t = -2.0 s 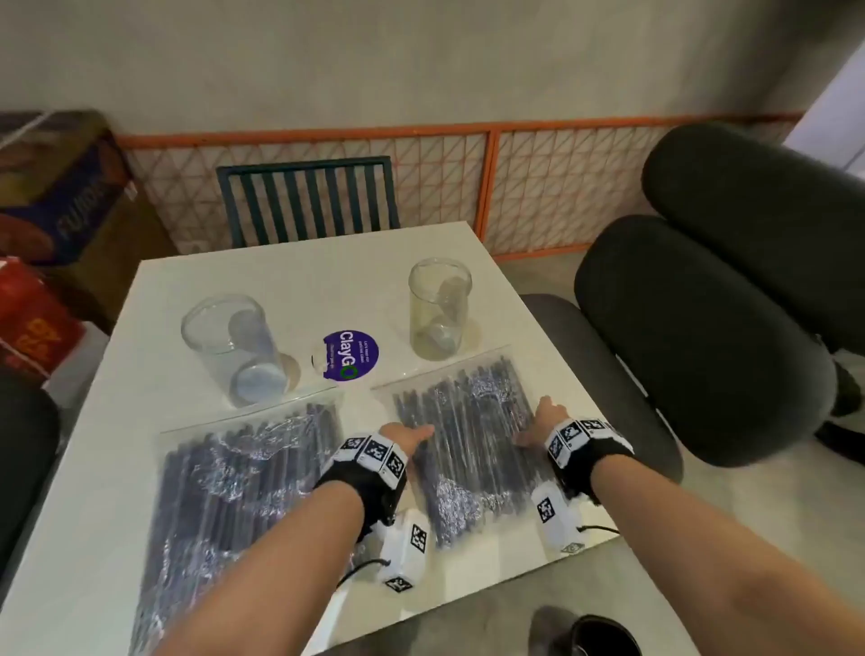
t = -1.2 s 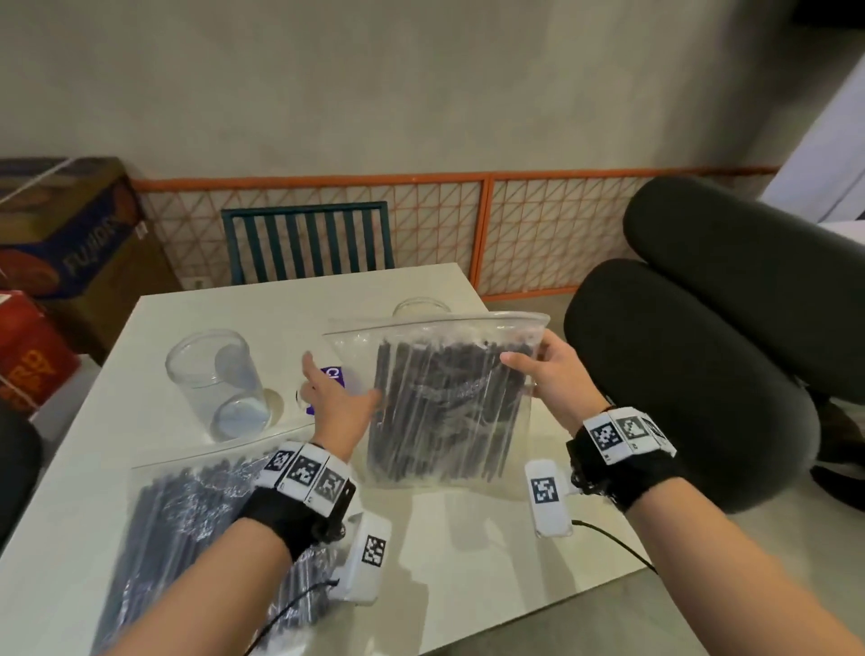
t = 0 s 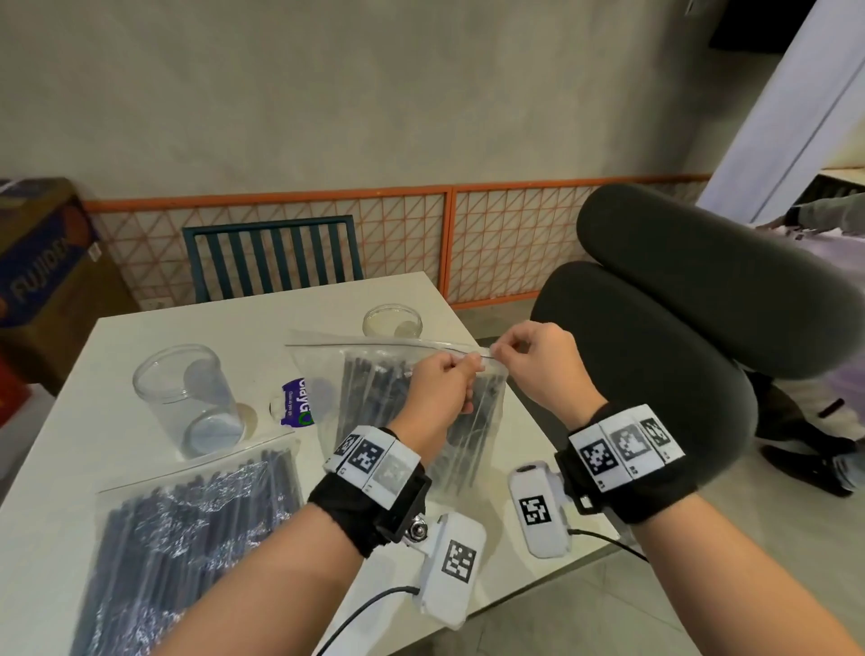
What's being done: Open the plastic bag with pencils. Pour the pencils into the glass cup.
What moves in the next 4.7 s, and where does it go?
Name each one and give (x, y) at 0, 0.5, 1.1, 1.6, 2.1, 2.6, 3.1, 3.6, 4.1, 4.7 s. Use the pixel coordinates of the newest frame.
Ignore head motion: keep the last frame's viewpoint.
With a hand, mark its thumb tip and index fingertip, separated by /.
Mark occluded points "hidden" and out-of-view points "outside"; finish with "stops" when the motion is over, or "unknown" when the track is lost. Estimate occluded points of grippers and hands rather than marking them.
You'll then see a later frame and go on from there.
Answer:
clear zip plastic bag: (406, 413) (427, 411) (427, 413) (419, 412) (415, 416) (434, 406) (417, 411) (434, 400) (419, 430) (416, 433)
bunch of dark wrapped pencils: (419, 422) (435, 427) (428, 424) (413, 422) (416, 426) (431, 415) (417, 411) (437, 399) (413, 410) (408, 405)
left hand: (478, 355)/(483, 373) (415, 344)/(432, 358) (395, 329)/(417, 351) (374, 335)/(394, 354) (356, 394)/(359, 411) (377, 358)/(385, 376) (394, 385)/(388, 420) (397, 427)/(409, 411) (386, 391)/(395, 400) (372, 410)/(374, 429)
right hand: (499, 339)/(498, 351) (466, 346)/(463, 356) (429, 336)/(419, 344) (401, 331)/(391, 336) (434, 313)/(421, 319) (498, 336)/(490, 340) (449, 359)/(450, 358) (489, 390)/(482, 389) (449, 370)/(425, 393) (457, 396)/(448, 391)

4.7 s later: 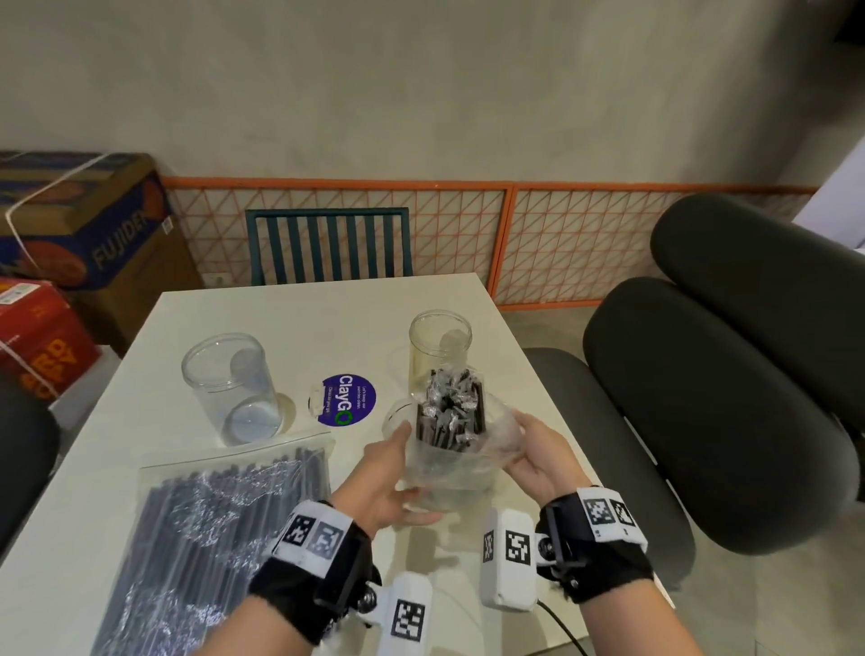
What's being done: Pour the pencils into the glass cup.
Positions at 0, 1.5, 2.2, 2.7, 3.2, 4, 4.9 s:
clear zip plastic bag: (456, 457) (427, 216) (454, 214) (451, 240) (454, 238) (453, 238) (461, 178)
bunch of dark wrapped pencils: (450, 426) (428, 285) (449, 237) (446, 258) (447, 267) (442, 330) (442, 330)
left hand: (412, 428)/(411, 445) (425, 223)/(435, 234) (458, 241)/(432, 207) (458, 256)/(432, 221) (474, 249)/(439, 214) (475, 246)/(432, 201) (439, 170)/(460, 162)
right hand: (505, 424)/(494, 416) (439, 254)/(473, 210) (454, 268)/(450, 240) (460, 283)/(456, 241) (448, 307)/(459, 232) (436, 285)/(468, 214) (522, 216)/(521, 234)

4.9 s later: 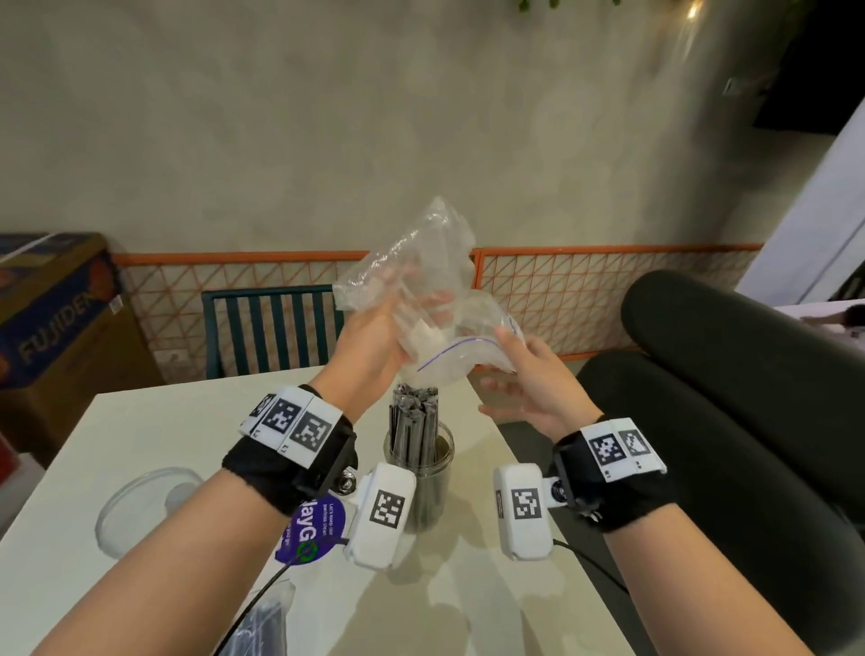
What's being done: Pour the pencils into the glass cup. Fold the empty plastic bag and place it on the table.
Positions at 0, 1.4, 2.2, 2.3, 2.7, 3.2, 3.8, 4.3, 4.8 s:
clear zip plastic bag: (426, 295) (522, 653) (471, 578) (444, 551) (473, 618) (492, 554) outside outside outside
clear zip plastic bag: (259, 625) (259, 625) (259, 625) (259, 625) (259, 625) (259, 625) (259, 625) (259, 625) outside
bunch of dark wrapped pencils: (257, 633) (257, 633) (257, 633) (257, 633) (257, 633) (257, 633) (257, 633) (257, 633) outside
left hand: (402, 291)/(424, 283) (466, 520)/(448, 460) (381, 446)/(395, 449) (345, 434)/(357, 436) (370, 443)/(392, 447) (383, 577)/(388, 579) outside/(379, 570) outside/(429, 620) (328, 655)/(312, 601)
right hand: (493, 331)/(494, 346) (479, 439)/(510, 464) (536, 554)/(523, 568) (557, 618)/(552, 614) (516, 550)/(507, 569) (565, 533)/(564, 550) outside/(543, 568) outside/(454, 595) outside/(359, 610)

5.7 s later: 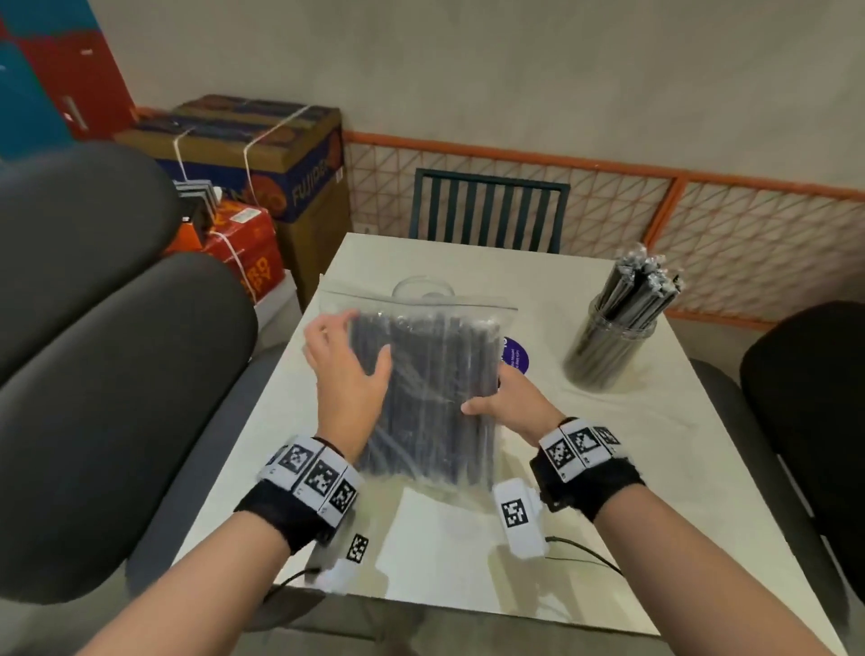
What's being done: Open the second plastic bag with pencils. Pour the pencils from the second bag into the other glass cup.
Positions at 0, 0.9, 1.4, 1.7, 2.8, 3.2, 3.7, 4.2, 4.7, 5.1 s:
clear zip plastic bag: (419, 392) (450, 387) (498, 396) (492, 396) (481, 388) (470, 390) (455, 385) (461, 394) (469, 395) (472, 408)
bunch of dark wrapped pencils: (422, 399) (454, 394) (497, 403) (493, 404) (484, 398) (472, 399) (457, 394) (468, 393) (475, 396) (474, 414)
left hand: (387, 343)/(364, 315) (516, 332)/(514, 357) (536, 364)/(543, 395) (528, 349)/(541, 383) (423, 329)/(440, 346) (427, 314)/(437, 343) (414, 300)/(405, 331) (366, 380)/(377, 390) (377, 319)/(389, 335) (394, 373)/(396, 364)
right hand: (456, 410)/(464, 380) (520, 349)/(519, 317) (566, 331)/(571, 344) (526, 341)/(524, 352) (496, 298)/(487, 310) (442, 312)/(437, 318) (438, 306)/(431, 315) (483, 279)/(474, 289) (520, 341)/(524, 323) (512, 359)/(495, 353)

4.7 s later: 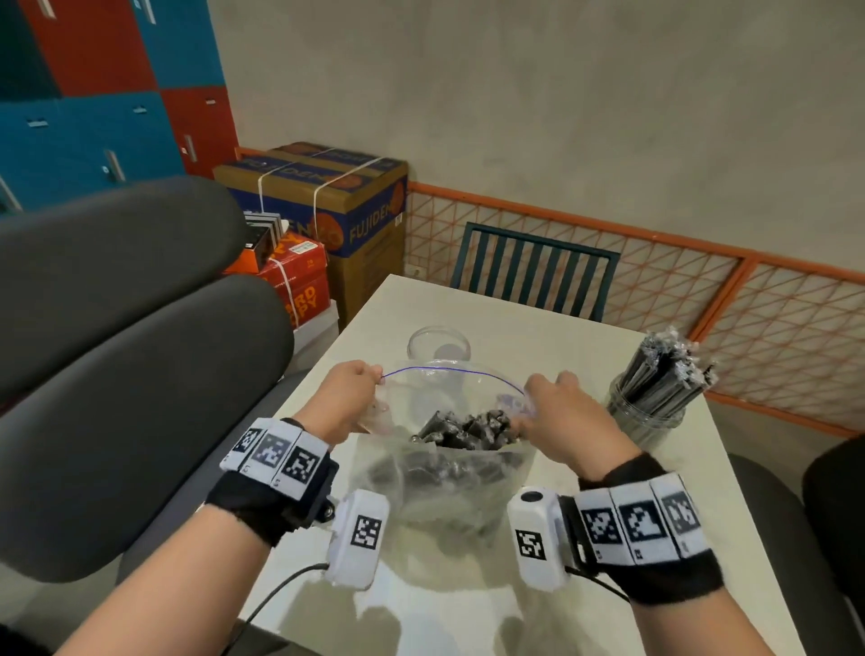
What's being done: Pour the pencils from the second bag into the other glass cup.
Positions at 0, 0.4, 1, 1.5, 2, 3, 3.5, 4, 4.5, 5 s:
clear zip plastic bag: (443, 460) (449, 474) (440, 470) (441, 468) (427, 451) (427, 484) (437, 462) (459, 267) (450, 208) (445, 218)
bunch of dark wrapped pencils: (449, 463) (449, 481) (449, 449) (445, 461) (422, 435) (430, 446) (445, 446) (460, 354) (447, 260) (442, 238)
left hand: (378, 365)/(385, 383) (388, 421)/(391, 412) (399, 479)/(417, 461) (416, 398)/(420, 418) (383, 436)/(391, 443) (372, 460)/(384, 460) (375, 475)/(394, 454) (444, 300)/(459, 319) (458, 235)/(474, 237) (449, 244)/(433, 218)
right hand: (515, 412)/(524, 393) (507, 428)/(490, 419) (490, 456)/(485, 414) (503, 396)/(478, 430) (479, 427)/(479, 407) (478, 450)/(467, 466) (501, 442)/(492, 441) (480, 345)/(488, 327) (441, 264)/(432, 247) (446, 260)/(463, 212)

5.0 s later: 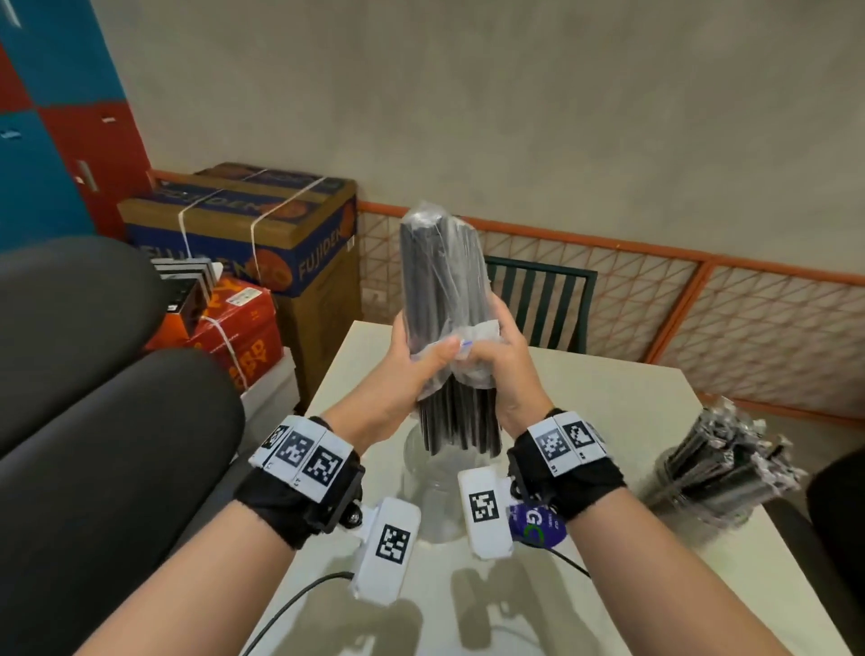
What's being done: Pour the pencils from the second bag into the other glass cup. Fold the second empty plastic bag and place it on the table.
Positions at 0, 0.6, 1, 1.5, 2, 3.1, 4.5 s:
clear zip plastic bag: (447, 298) (445, 328) (448, 334) (444, 338) (442, 361) (466, 304) (827, 613)
bunch of dark wrapped pencils: (450, 331) (444, 361) (451, 362) (443, 363) (441, 389) (446, 467) (446, 467)
left hand: (459, 337)/(428, 294) (456, 366)/(420, 325) (456, 369)/(419, 326) (445, 373)/(413, 327) (466, 421)/(424, 350) (439, 271)/(467, 254) outside/(722, 529)
right hand: (456, 358)/(469, 285) (451, 365)/(455, 317) (465, 371)/(467, 319) (446, 388)/(462, 321) (453, 412)/(456, 348) (548, 372)/(547, 334) outside

